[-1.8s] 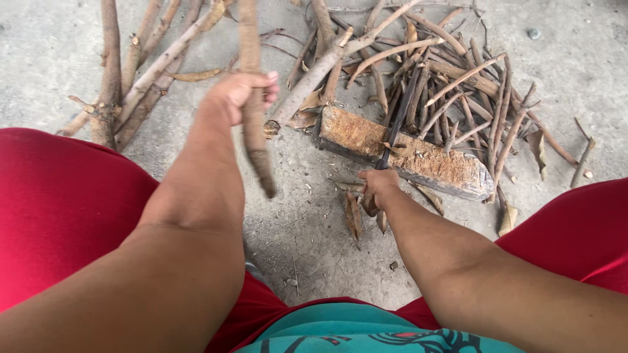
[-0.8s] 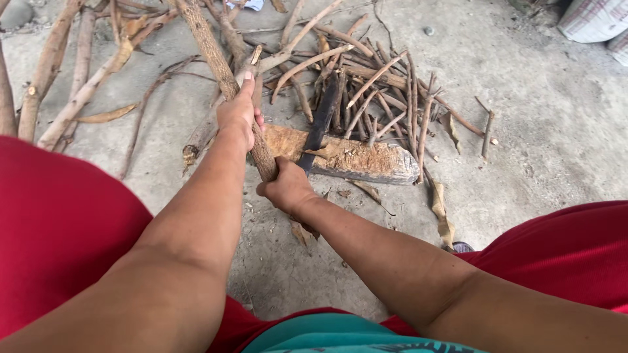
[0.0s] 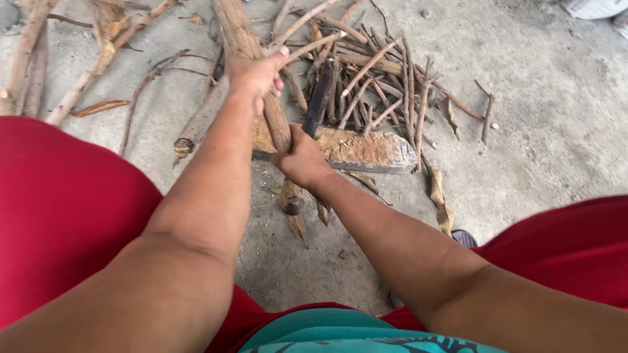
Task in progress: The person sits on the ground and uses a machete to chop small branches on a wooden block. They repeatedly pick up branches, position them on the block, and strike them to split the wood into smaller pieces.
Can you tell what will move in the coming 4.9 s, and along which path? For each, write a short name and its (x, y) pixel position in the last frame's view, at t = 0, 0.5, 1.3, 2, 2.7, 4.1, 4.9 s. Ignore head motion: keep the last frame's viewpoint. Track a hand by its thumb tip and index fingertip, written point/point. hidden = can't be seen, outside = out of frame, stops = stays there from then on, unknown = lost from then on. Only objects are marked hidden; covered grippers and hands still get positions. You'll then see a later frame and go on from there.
black machete with wooden handle: (312, 120) (312, 120) (317, 128) (349, 98) (319, 141) (335, 104) (365, 68)
long forked brown branch: (239, 34) (296, 42) (287, 129) (282, 117) (297, 127) (291, 129) (290, 129)
left hand: (286, 54)/(265, 63) (323, 60)/(311, 70) (286, 207)/(279, 203) (289, 178)/(267, 175) (291, 180)/(275, 178) (284, 173)/(285, 202) (281, 171)/(284, 200)
right hand: (275, 158)/(283, 131) (279, 145)/(277, 134) (297, 169)/(299, 179) (322, 133)/(327, 141) (308, 182)/(312, 199) (322, 139)/(320, 161) (382, 53)/(375, 66)

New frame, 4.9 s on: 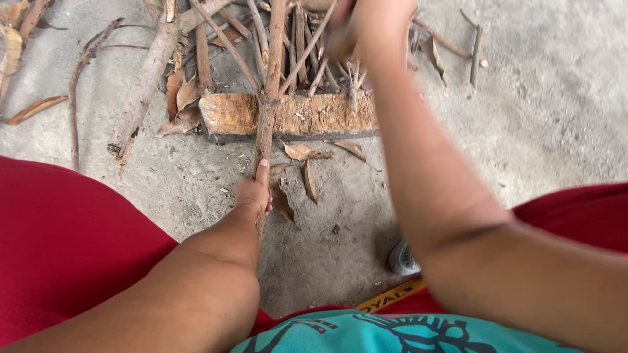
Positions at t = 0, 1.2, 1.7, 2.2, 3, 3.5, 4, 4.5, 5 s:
black machete with wooden handle: (339, 39) (291, 136) (323, 126) (328, 87) (370, 93) (303, 85) (308, 44) (288, 110) (294, 45)
long forked brown branch: (267, 113) (259, 111) (279, 118) (260, 83) (260, 100) (264, 102) (266, 108) (261, 117) (259, 113)
left hand: (264, 159)/(271, 188) (258, 156)/(264, 185) (286, 182)/(281, 186) (280, 132)/(264, 135) (274, 162)/(261, 161) (271, 170)/(247, 160) (277, 177)/(243, 158) (274, 182)/(251, 173) (267, 182)/(242, 171)
right hand: (357, 19)/(351, 35) (299, 171)/(304, 191) (319, 161)/(324, 181) (320, 131)/(323, 151) (345, 124)/(342, 143) (303, 130)/(313, 146) (299, 73)/(307, 97) (301, 163)/(313, 182) outside/(270, 14)

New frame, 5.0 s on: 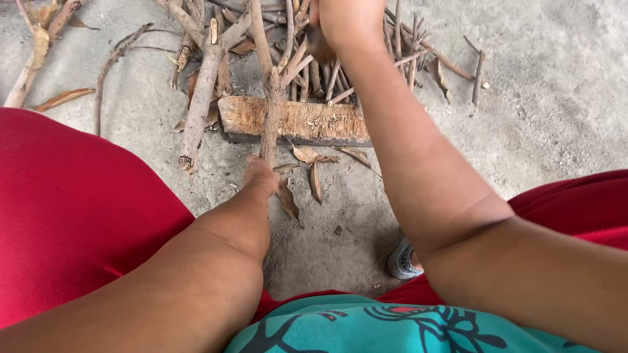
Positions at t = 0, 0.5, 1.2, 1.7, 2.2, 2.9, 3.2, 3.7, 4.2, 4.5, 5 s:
black machete with wooden handle: (320, 41) (311, 71) (317, 97) (301, 85) (299, 94) (298, 88) (309, 62) (295, 107) (321, 13) (290, 97) (332, 9)
long forked brown branch: (274, 108) (273, 111) (273, 100) (274, 112) (268, 104) (275, 105) (266, 110) (265, 113) (261, 105) stops
left hand: (276, 175)/(252, 163) (271, 174)/(250, 164) (268, 179)/(253, 168) (284, 178)/(265, 173) (270, 148)/(254, 161) (267, 150)/(253, 166) (265, 149)/(250, 164) (260, 148)/(248, 166) (258, 144)/(249, 162) stops
right hand: outside/(301, 10) (305, 106)/(313, 128) (320, 159)/(330, 177) (302, 139)/(314, 159) (302, 155)/(312, 171) (306, 139)/(305, 161) (314, 98)/(309, 127) (301, 155)/(302, 176) outside/(319, 3) (298, 156)/(298, 179) outside

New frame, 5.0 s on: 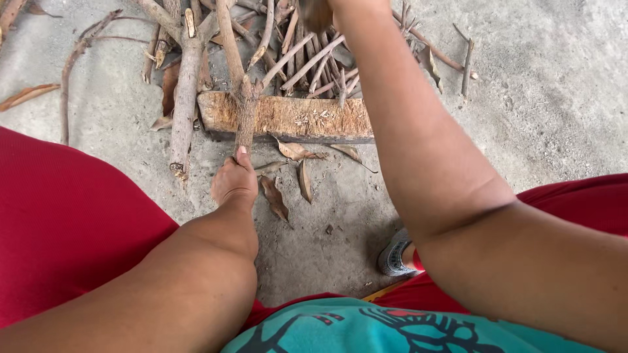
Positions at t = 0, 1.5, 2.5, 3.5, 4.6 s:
black machete with wooden handle: (314, 14) (301, 18) (312, 29) (298, 101) (339, 46)
long forked brown branch: (246, 110) (242, 107) (239, 109) (240, 95) (238, 100)
thin brown stick: hidden hidden hidden (323, 46) (296, 50)
left hand: (240, 149)/(237, 166) (230, 144)/(233, 156) (229, 144)/(221, 150) (247, 128)/(225, 129) (278, 108)/(264, 82)
right hand: outside outside/(294, 40) (305, 53)/(296, 80) (300, 146)/(306, 146) (340, 70)/(343, 68)

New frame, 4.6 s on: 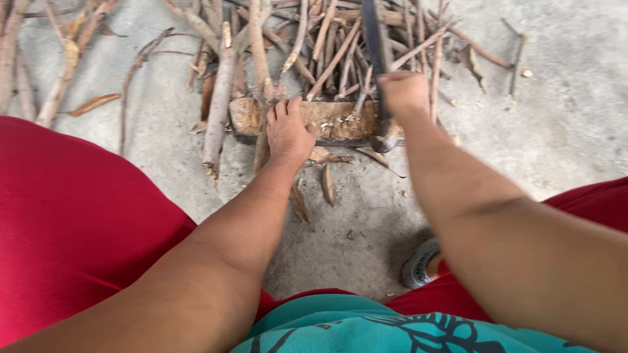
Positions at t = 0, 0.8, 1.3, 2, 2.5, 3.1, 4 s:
black machete with wooden handle: (377, 54) (383, 65) (357, 115) (330, 122) (345, 79) (339, 118) (338, 114)
thin brown stick: (332, 63) (317, 93) (311, 106) (304, 106) (310, 103) (309, 108) (312, 111)
left hand: (312, 123)/(298, 96) (299, 151)/(299, 153) (294, 154)/(294, 159) (297, 148)/(295, 154) (299, 152)/(291, 149) (297, 159)/(294, 165) (300, 157)/(297, 165)
right hand: (378, 79)/(381, 77) (384, 127)/(396, 103) (341, 150)/(339, 156) (338, 174)/(346, 182) (338, 115)/(346, 134) (344, 175)/(351, 186) (341, 167)/(354, 177)

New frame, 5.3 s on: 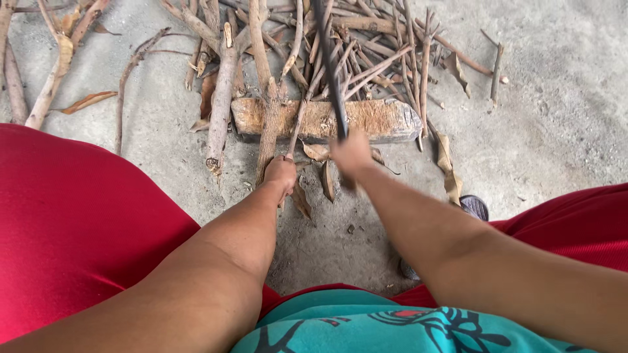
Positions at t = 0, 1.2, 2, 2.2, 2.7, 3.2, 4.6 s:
black machete with wooden handle: (332, 83) (329, 115) (430, 79) (388, 88) (333, 100) (353, 94) (322, 65)
long forked brown branch: (270, 118) (270, 118) (270, 118) (293, 108) (269, 105) (284, 74) (288, 96)
thin brown stick: (303, 108) (309, 113) (352, 21) (343, 27) (343, 27) (343, 27) hidden
left hand: (292, 157)/(290, 159) (296, 155)/(301, 161) (342, 65)/(325, 50) (297, 136)/(266, 119) (290, 165)/(269, 170) (302, 129)/(290, 129) (289, 155)/(261, 140)
right hand: (332, 139)/(335, 138) (348, 183)/(352, 189) (390, 118)/(393, 127) (363, 134)/(366, 142) (327, 150)/(330, 157) (335, 140)/(340, 145) (327, 123)/(332, 126)

